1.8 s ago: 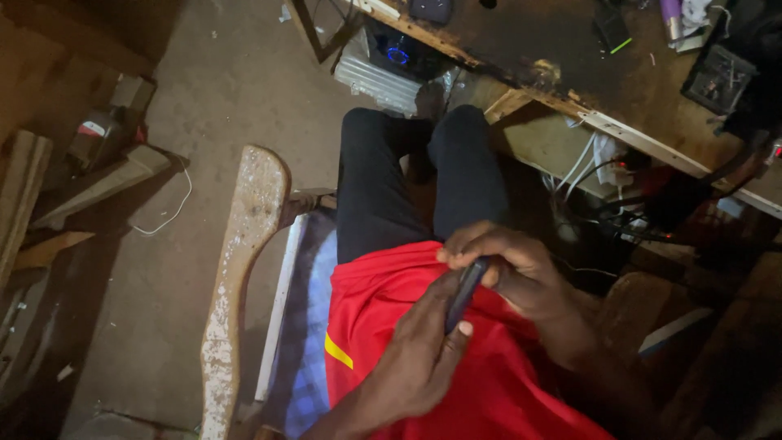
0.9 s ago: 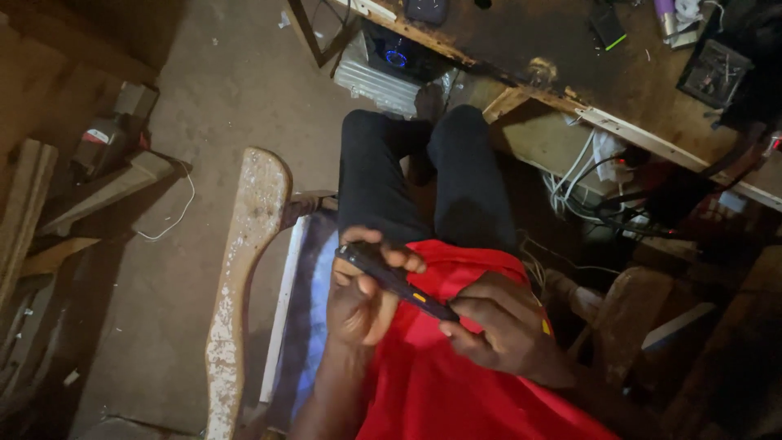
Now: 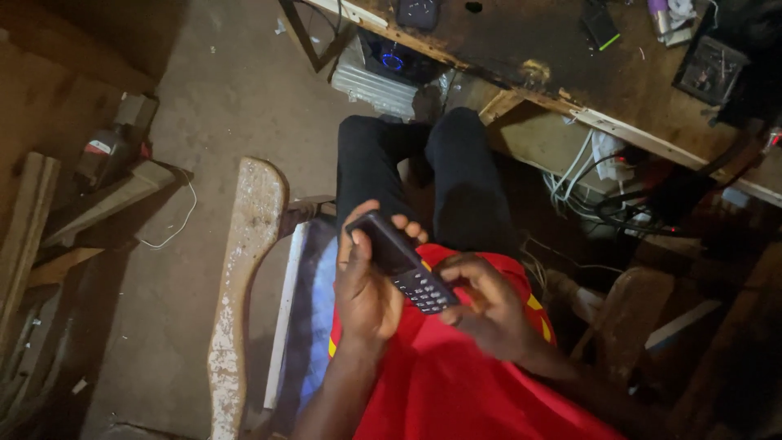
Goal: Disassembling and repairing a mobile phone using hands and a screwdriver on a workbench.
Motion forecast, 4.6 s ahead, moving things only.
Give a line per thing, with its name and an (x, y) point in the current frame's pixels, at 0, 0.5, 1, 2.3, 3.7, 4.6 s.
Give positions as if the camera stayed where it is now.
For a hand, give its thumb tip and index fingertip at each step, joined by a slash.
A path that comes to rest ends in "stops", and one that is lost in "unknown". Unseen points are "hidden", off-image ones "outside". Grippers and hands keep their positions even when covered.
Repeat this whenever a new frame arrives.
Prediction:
black keypad phone: (402, 262) (345, 168) (296, 130) (388, 216) (355, 234) (337, 181)
green SIM card: hidden hidden outside (371, 235) (357, 250) (341, 201)
left hand: (358, 233)/(370, 202) (307, 154)/(377, 148) (256, 123)/(325, 89) (342, 195)/(428, 183) (331, 218)/(373, 221) (305, 167)/(361, 172)
right hand: (438, 317)/(443, 277) (438, 145)/(434, 128) outside (384, 253)/(368, 219) (455, 68)/(447, 60) (425, 5)/outside

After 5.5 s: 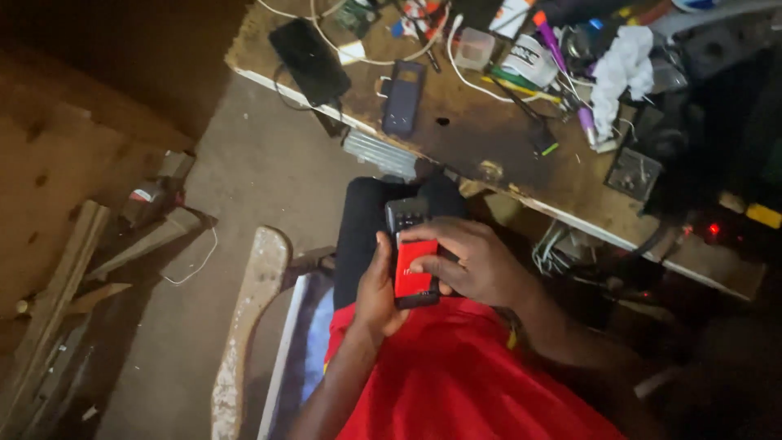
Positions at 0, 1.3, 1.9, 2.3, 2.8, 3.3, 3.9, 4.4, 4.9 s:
black keypad phone: (412, 253) (374, 231) (352, 228) (363, 208) (358, 215) (361, 245) (360, 241) (373, 167) (398, 86)
red phone battery: (414, 266) (375, 239) (353, 232) (364, 211) (365, 212) hidden hidden hidden hidden
black charging cable: hidden hidden hidden hidden hidden outside outside outside (446, 118)
left hand: (386, 240)/(427, 240) (380, 227)/(389, 225) (324, 214)/(367, 200) (330, 193)/(377, 182) (342, 205)/(370, 187) (365, 237)/(371, 224) (362, 228)/(367, 223) (326, 144)/(377, 123) (358, 63)/(420, 48)
right hand: (415, 252)/(410, 218) (405, 216)/(397, 210) (449, 84)/(445, 68) (469, 38)/(479, 9) (474, 10)/outside outside outside outside (439, 118)/(443, 102)

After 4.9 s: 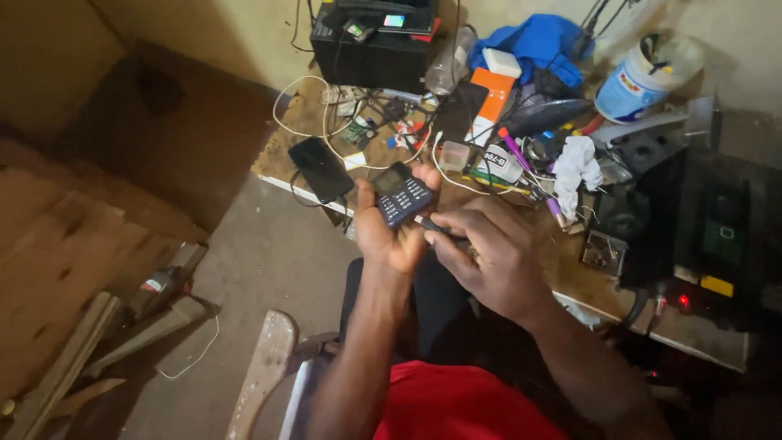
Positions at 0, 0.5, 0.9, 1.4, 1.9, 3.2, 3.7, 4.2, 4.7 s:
black keypad phone: (396, 193) (380, 196) (352, 193) (364, 192) (389, 194) (381, 181) (339, 179) (350, 176) (374, 185)
black charging cable: (433, 226) (417, 233) (412, 235) (412, 224) (420, 233) (428, 223) (395, 220) (391, 214) (411, 217)
left hand: (363, 178)/(412, 166) (330, 175)/(390, 160) (299, 187)/(339, 145) (316, 181)/(362, 161) (347, 168)/(398, 165) (333, 166)/(396, 154) (301, 182)/(351, 151) (324, 172)/(346, 155) (349, 180)/(365, 168)
right hand: (427, 226)/(429, 215) (414, 234)/(417, 220) (411, 234)/(415, 224) (428, 240)/(428, 214) (417, 222)/(430, 182) (432, 206)/(446, 163) (467, 245)/(468, 238) (460, 228)/(471, 237) (461, 229)/(470, 240)

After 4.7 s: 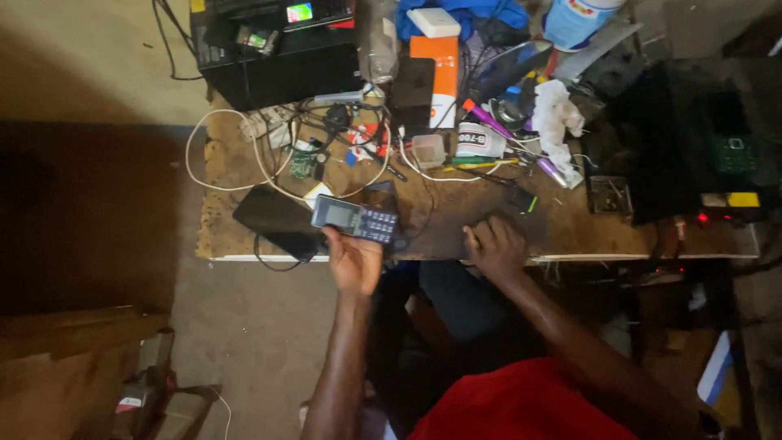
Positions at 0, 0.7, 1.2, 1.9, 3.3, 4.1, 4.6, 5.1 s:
black keypad phone: (354, 219) (357, 215) (358, 216) (340, 214) stops
black charging cable: (411, 238) (413, 228) (412, 239) (399, 221) stops
left hand: (325, 226)/(336, 203) (366, 230)/(344, 207) (362, 228)/(343, 202) (349, 231)/(329, 208) stops

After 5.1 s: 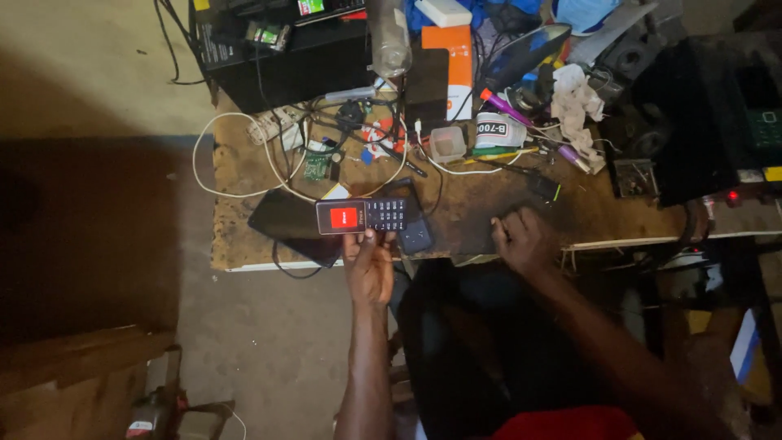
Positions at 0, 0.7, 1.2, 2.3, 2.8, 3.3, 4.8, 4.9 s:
black keypad phone: (360, 216) (363, 214) (366, 213) (345, 229) (354, 247) (361, 244) (407, 261) (406, 262)
red phone battery: hidden hidden hidden hidden (360, 250) (366, 248) (412, 268) (411, 268)
black charging cable: (424, 216) (421, 216) (410, 226) (428, 197) (433, 178) stops
green screwdriver: (491, 152) (491, 152) (491, 152) (491, 152) hidden hidden (438, 237) (436, 237)
left hand: (373, 230)/(352, 206) (375, 229)/(354, 208) (374, 227)/(356, 205) (342, 219)/(337, 223) (330, 245)/(357, 218) (332, 243)/(364, 211) (366, 236)/(406, 207) (366, 235)/(406, 207)
right hand: (497, 221)/(510, 230) (487, 189)/(496, 192) (407, 234)/(411, 213) (430, 200)/(438, 192) (477, 164)/(470, 147) (508, 143)/(518, 139) (436, 246)/(457, 233) (434, 245)/(453, 233)

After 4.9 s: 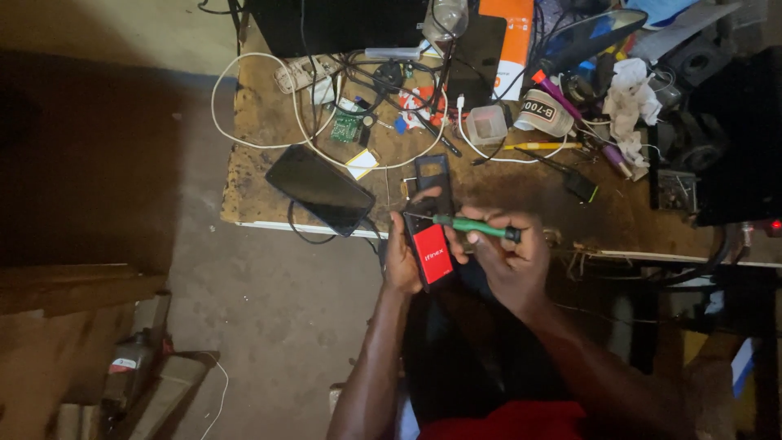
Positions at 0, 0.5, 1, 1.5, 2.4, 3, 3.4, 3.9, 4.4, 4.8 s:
black keypad phone: (428, 246) (430, 247) (432, 250) (432, 250) (433, 251) (437, 254) (471, 271) (487, 278) stops
red phone battery: (433, 253) (434, 254) (435, 256) (435, 256) (437, 259) (440, 265) (472, 282) (488, 288) stops
green screwdriver: (474, 226) (476, 228) (480, 224) (480, 224) (478, 235) (475, 241) (508, 245) (520, 248) stops
left hand: (391, 212)/(436, 188) (395, 213)/(439, 190) (399, 214)/(446, 192) (400, 215)/(446, 194) (400, 215)/(448, 200) (411, 215)/(454, 206) (449, 222)/(490, 228) (468, 229)/(505, 235) stops
right hand: (469, 234)/(491, 224) (471, 235)/(493, 229) (476, 230)/(497, 221) (481, 227)/(499, 220) (473, 240)/(495, 234) (468, 249)/(477, 228) (496, 246)/(509, 236) (507, 262)/(518, 247) (509, 259)/(525, 245) (505, 256)/(531, 240)

